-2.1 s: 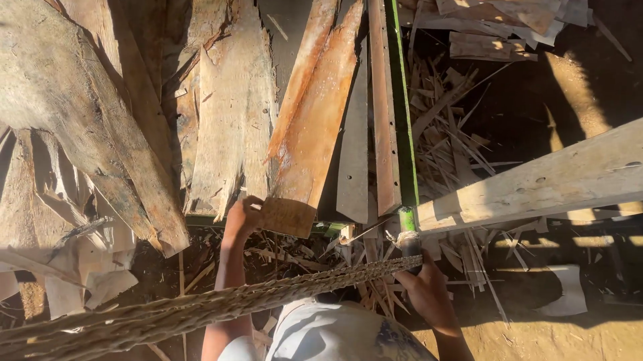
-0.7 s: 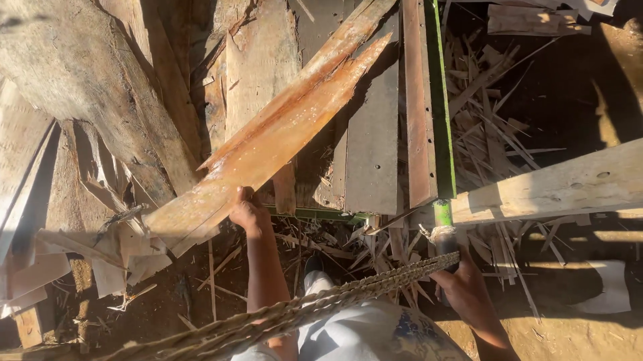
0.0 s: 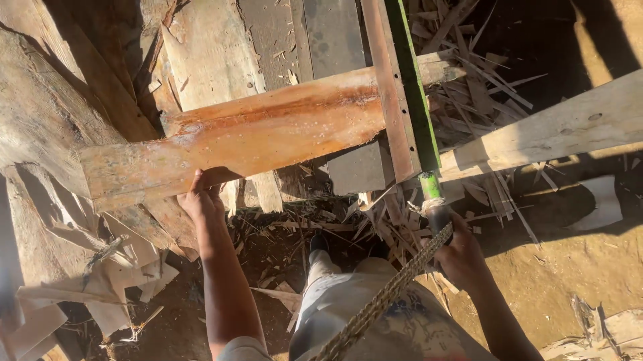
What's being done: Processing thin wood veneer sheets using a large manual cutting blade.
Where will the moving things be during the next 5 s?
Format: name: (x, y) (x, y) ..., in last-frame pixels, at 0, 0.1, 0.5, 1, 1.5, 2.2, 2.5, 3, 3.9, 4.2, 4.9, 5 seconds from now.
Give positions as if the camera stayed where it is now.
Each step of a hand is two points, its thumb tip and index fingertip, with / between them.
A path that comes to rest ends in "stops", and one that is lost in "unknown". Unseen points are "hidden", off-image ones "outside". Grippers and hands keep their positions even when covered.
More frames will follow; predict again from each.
orange-brown wood veneer sheet: (266, 130) (271, 123) (273, 107) (272, 104) (237, 97) (323, 110) (328, 104) (349, 76) (353, 68) (358, 75) (351, 94) (350, 107)
green lever cutting blade with black handle: (405, 105) (402, 104) (399, 104) (389, 93) (416, 81) (409, 86) (410, 88) (412, 86) (418, 78) (396, 94) (413, 96) (413, 102)
left hand: (195, 168)/(191, 166) (202, 156)/(194, 152) (221, 133)/(208, 130) (224, 133)/(213, 132) (205, 112)/(189, 107) (309, 194)/(295, 185) (324, 184)/(312, 168) (344, 160)/(334, 142) (349, 143)/(342, 130) (348, 145)/(341, 131) (340, 175)/(334, 156) (343, 186)/(337, 170)
right hand: (426, 241)/(434, 216) (421, 240)/(430, 215) (421, 236)/(428, 219) (407, 218)/(417, 204) (431, 222)/(439, 216) (422, 226)/(430, 215) (427, 225)/(430, 214) (427, 225)/(434, 205) (434, 216)/(443, 197) (401, 221)/(409, 211) (420, 217)/(427, 205) (427, 217)/(428, 205)

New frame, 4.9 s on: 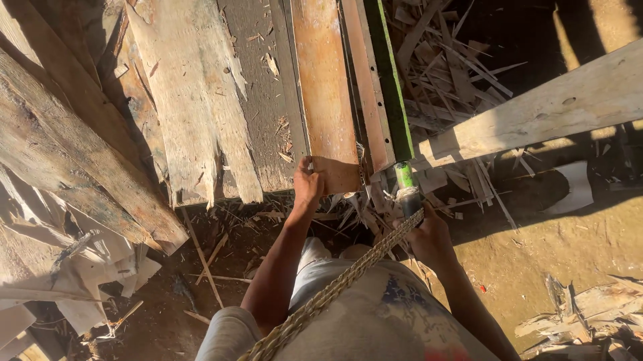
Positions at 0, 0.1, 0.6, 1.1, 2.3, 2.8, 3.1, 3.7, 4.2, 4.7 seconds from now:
orange-brown wood veneer sheet: (325, 90) (325, 105) (328, 131) (332, 127) (285, 130) (292, 146) (301, 152) (281, 151) (252, 197) (131, 106)
green lever cutting blade with black handle: (383, 95) (386, 103) (399, 136) stops
left hand: (319, 176)/(312, 157) (321, 188)/(314, 171) (328, 198)/(324, 198) (329, 191)/(325, 190) (294, 189)/(289, 193) (302, 204)/(302, 200) (306, 216)/(306, 215) (285, 219)/(284, 213) (205, 269)/(203, 263) (239, 246)/(233, 213)
right hand: (397, 221)/(404, 208) (405, 220)/(407, 206) (372, 190)/(368, 185) (359, 188)/(358, 190) (372, 246)/(375, 244) (347, 218)/(342, 216) (346, 189)/(343, 187) (334, 206)/(330, 188) (305, 175)/(294, 147) (216, 172)/(230, 156)

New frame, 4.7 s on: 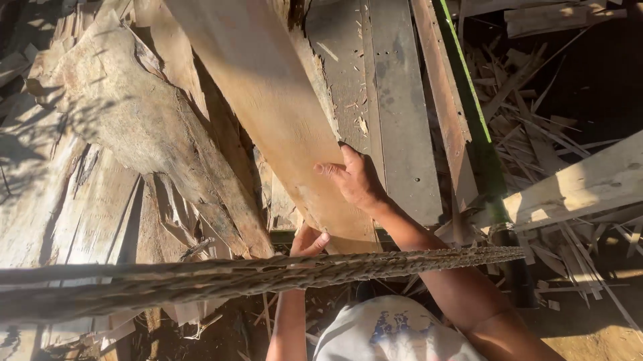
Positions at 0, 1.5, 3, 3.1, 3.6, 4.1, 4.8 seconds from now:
orange-brown wood veneer sheet: (276, 115) (371, 184) (419, 104) (418, 105) (426, 102) (426, 102) (407, 104)
green lever cutting blade with black handle: (462, 125) (462, 125) (471, 122) (469, 123) (477, 118) (450, 113) (461, 120)
left hand: (321, 235)/(318, 211) (359, 241)/(353, 236) (418, 152)/(394, 130) (419, 153)/(394, 130) (567, 241)/(548, 235) (528, 245)/(506, 250) (422, 177)/(394, 160)
right hand: (320, 166)/(329, 158) (390, 230)/(389, 227) (488, 254)/(502, 229) (484, 253)/(503, 227) (495, 259)/(510, 228) (464, 259)/(471, 245) (485, 254)/(494, 237)

